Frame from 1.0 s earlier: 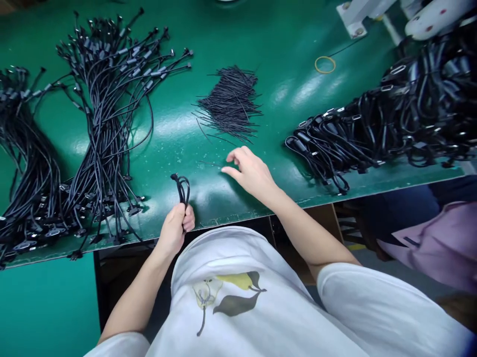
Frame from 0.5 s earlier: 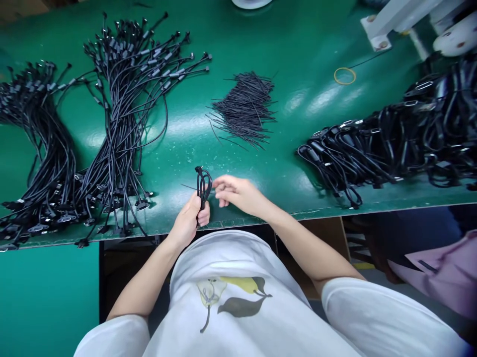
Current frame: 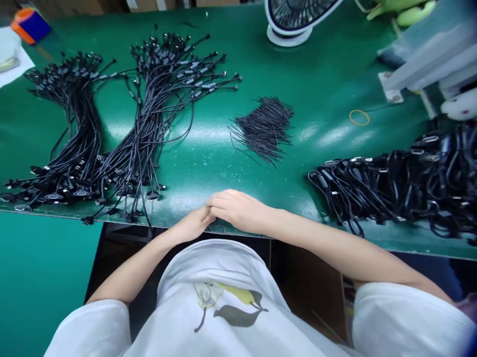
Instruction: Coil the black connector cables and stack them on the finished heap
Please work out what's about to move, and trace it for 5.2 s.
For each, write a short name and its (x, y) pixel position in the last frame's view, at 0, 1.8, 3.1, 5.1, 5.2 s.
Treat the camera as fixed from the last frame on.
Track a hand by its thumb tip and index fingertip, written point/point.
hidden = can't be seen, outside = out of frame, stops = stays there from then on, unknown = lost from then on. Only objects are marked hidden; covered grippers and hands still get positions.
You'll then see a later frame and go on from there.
left hand: (220, 212)/(220, 218) (208, 196)/(221, 197) (222, 196)/(223, 179) (132, 223)/(137, 215) (134, 243)/(143, 228)
right hand: (214, 215)/(214, 215) (221, 196)/(219, 199) (213, 199)/(216, 200) (222, 182)/(211, 171) (173, 198)/(156, 184)

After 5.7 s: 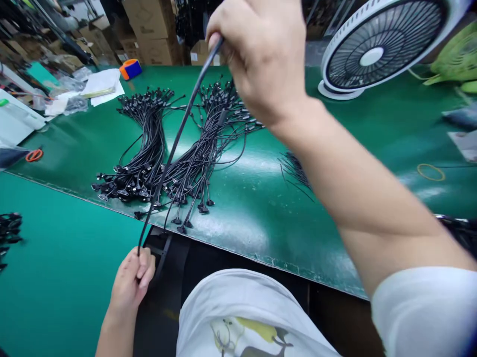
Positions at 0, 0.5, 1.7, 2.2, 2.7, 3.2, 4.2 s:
black connector cable: (179, 134) (219, 223) (268, 217) (269, 228) (279, 245) (286, 242) (250, 209)
left hand: (136, 254)/(140, 271) (219, 245)/(218, 231) (263, 224)/(263, 232) (265, 232)/(255, 251) (279, 247)/(272, 263) (282, 246)/(282, 252) (254, 208)/(257, 215)
right hand: (219, 22)/(215, 32) (238, 245)/(238, 246) (287, 215)/(273, 210) (288, 212)/(263, 216) (288, 197)/(268, 215) (297, 192)/(279, 217) (254, 239)/(251, 228)

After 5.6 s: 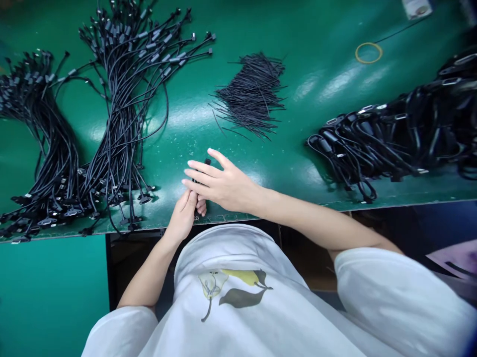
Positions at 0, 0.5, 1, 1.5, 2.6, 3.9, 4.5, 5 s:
black connector cable: (200, 193) (206, 199) (192, 175) (203, 183) (199, 184) (205, 187) (211, 186) outside
left hand: (197, 189)/(201, 200) (209, 202)/(208, 211) (193, 179)/(197, 189) (203, 190)/(209, 185) (199, 197)/(204, 192) (203, 191)/(212, 197) (206, 173)/(220, 183) unknown
right hand: (201, 193)/(187, 189) (208, 201)/(215, 200) (273, 104)/(271, 105) (211, 200)/(209, 202) (204, 193)/(206, 198) (205, 189)/(213, 187) (220, 185)/(221, 174) outside

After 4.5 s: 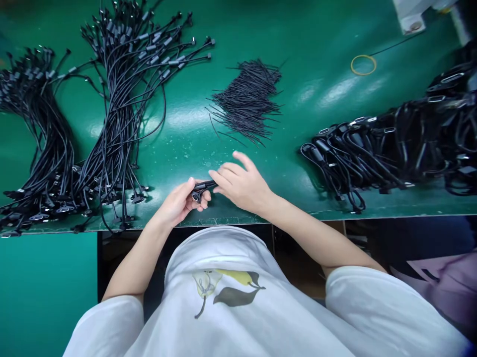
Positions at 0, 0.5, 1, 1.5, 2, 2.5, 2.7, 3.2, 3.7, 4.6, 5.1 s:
black connector cable: (204, 187) outside hidden hidden hidden hidden hidden hidden hidden hidden hidden
black connector cable: hidden hidden hidden (45, 148) (118, 152) (154, 188) (133, 180) (131, 176) (174, 202) (190, 222) (195, 206)
right hand: (213, 187)/(215, 176) outside unknown

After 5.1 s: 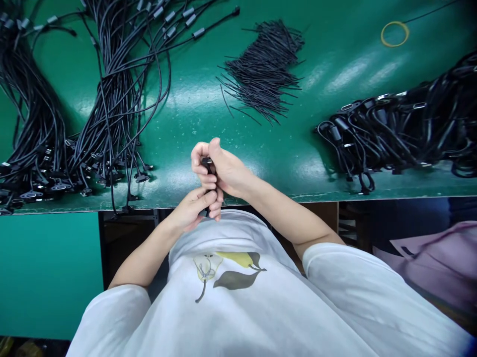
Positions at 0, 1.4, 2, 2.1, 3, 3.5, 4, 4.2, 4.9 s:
black connector cable: (209, 183) (181, 162) (207, 194) (210, 195) (211, 158) (216, 154) (201, 211) (201, 213) (207, 162)
left hand: (219, 195)/(220, 204) (183, 160)/(189, 175) (214, 184)/(217, 196) (217, 186)/(219, 199) (212, 161)/(213, 169) (217, 160)/(223, 156) (216, 191)/(213, 204) (218, 198)/(211, 204) (205, 167)/(213, 169)
right hand: (202, 138)/(197, 165) (198, 176)/(188, 172) (221, 181)/(222, 181) (222, 182)/(222, 182) (279, 95)/(277, 98) (231, 169)/(232, 173) (215, 191)/(218, 193) (217, 200)/(221, 199) (211, 172)/(217, 179)

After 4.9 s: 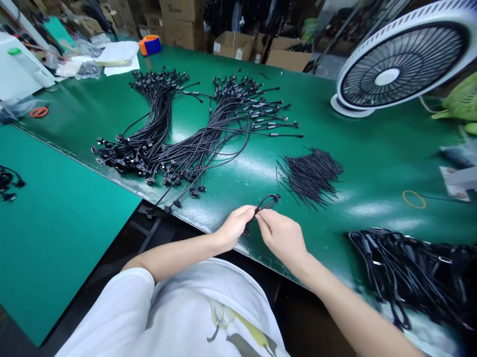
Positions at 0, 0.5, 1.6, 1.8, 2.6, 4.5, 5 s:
black connector cable: (259, 208) (260, 215) (268, 199) (316, 206) hidden hidden hidden
black connector cable: hidden hidden hidden hidden hidden (250, 156) (253, 200)
left hand: (256, 211)/(262, 216) (260, 214)/(269, 224) (274, 234)/(274, 201) (260, 225)/(268, 206) (183, 163)/(182, 157) (201, 189)/(204, 187) (231, 209)/(233, 216)
right hand: (260, 217)/(259, 226) (264, 218)/(262, 228) (275, 217)/(273, 206) (332, 227)/(323, 225) unknown

